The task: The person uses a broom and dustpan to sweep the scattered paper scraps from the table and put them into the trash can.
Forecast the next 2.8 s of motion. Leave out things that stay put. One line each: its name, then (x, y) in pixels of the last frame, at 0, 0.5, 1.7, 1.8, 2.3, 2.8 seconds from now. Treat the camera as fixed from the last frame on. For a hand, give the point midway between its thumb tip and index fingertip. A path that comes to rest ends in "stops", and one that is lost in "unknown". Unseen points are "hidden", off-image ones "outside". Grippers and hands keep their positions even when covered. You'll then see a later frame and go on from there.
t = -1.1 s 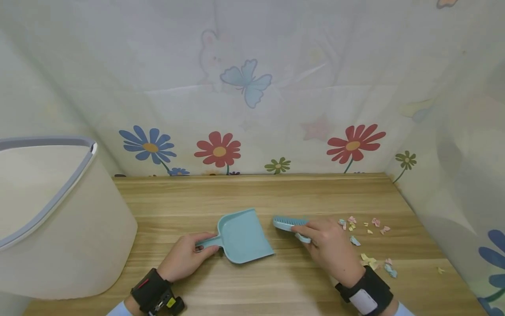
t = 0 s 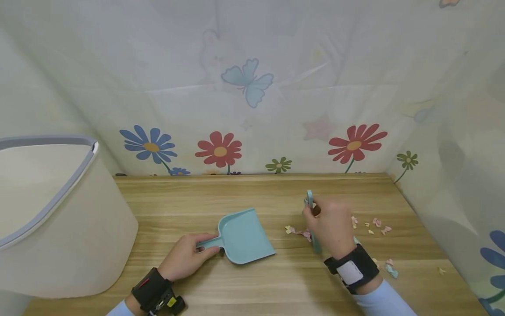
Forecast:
light blue hand broom: (312, 219) (287, 215) (277, 214) (281, 213) (285, 224) (273, 227)
pink and yellow paper scraps: (299, 233) (276, 231) (245, 245) (245, 245) (242, 247) (242, 249)
right hand: (310, 204) (293, 199) (284, 198) (287, 196) (287, 206) (282, 206)

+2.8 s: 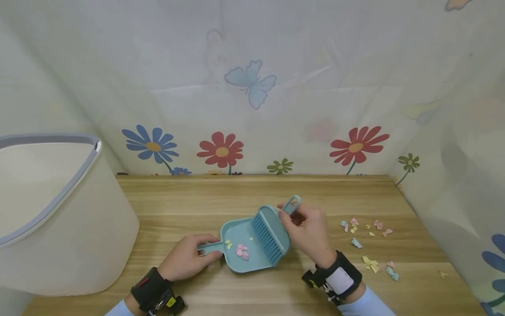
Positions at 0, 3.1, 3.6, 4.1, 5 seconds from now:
light blue dustpan: (245, 245) hidden hidden (125, 159) (239, 224)
light blue hand broom: (273, 230) (344, 261) stops
right hand: (282, 209) (362, 239) stops

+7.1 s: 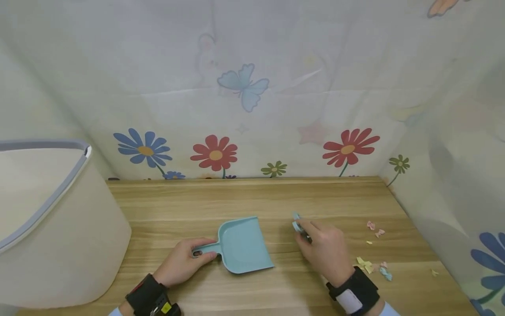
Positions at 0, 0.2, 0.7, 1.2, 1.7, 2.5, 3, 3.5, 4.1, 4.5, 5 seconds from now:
light blue hand broom: (299, 227) (295, 221) (307, 222) (301, 243) (294, 230) (305, 213) (278, 222) (289, 228) (273, 234) (279, 226) (305, 239)
pastel paper scraps: hidden (294, 241) (289, 237) (289, 237) (289, 237) (289, 237) (270, 235) (246, 251) (243, 252) (241, 250) (240, 248)
right hand: (301, 224) (299, 213) (319, 208) (304, 228) (301, 220) (310, 206) (286, 215) (294, 209) (276, 216) (288, 208) (316, 217)

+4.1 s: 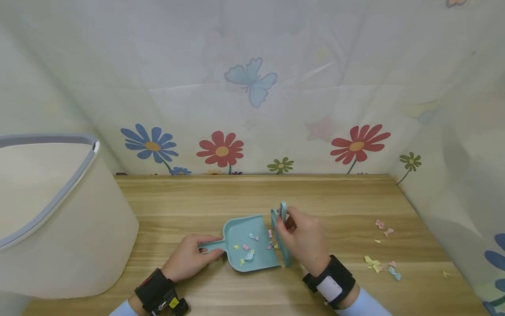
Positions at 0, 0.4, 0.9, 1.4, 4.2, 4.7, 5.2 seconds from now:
light blue dustpan: (248, 243) (248, 243) (246, 242) (218, 215) hidden (229, 230) (246, 248)
light blue hand broom: (279, 232) (286, 224) (313, 237) (335, 255) (338, 259) stops
pastel paper scraps: (250, 249) (248, 248) (247, 246) (219, 220) hidden hidden hidden
left hand: (230, 243) (230, 243) (229, 240) (196, 224) unknown
right hand: (283, 214) (295, 206) (323, 216) (352, 235) (358, 239) stops

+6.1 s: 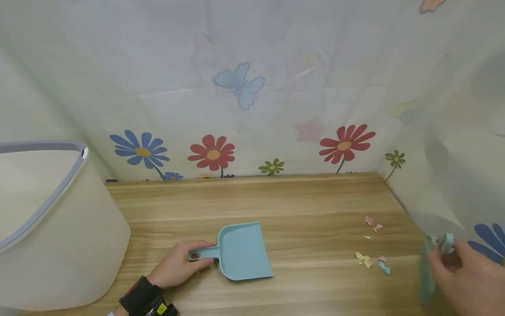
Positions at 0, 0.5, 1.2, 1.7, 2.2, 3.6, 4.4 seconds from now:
light blue hand broom: (430, 262) (369, 240) (291, 219) (322, 248) (297, 232) (259, 217) (314, 233)
pastel paper scraps: (372, 262) (361, 259) (293, 238) (291, 239) hidden (259, 232) (224, 248)
right hand: (439, 245) (369, 240) (293, 218) (328, 232) (303, 220) (265, 208) (322, 212)

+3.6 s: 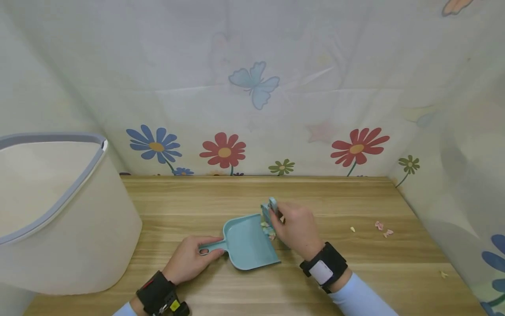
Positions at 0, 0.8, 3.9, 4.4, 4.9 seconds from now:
light blue dustpan: (248, 243) (247, 241) hidden (159, 188) (222, 231)
light blue hand broom: (269, 216) (324, 234) (428, 263) (437, 250) (445, 240)
pastel paper scraps: (268, 231) (233, 245) hidden hidden hidden
right hand: (275, 208) (332, 214) (445, 241) unknown

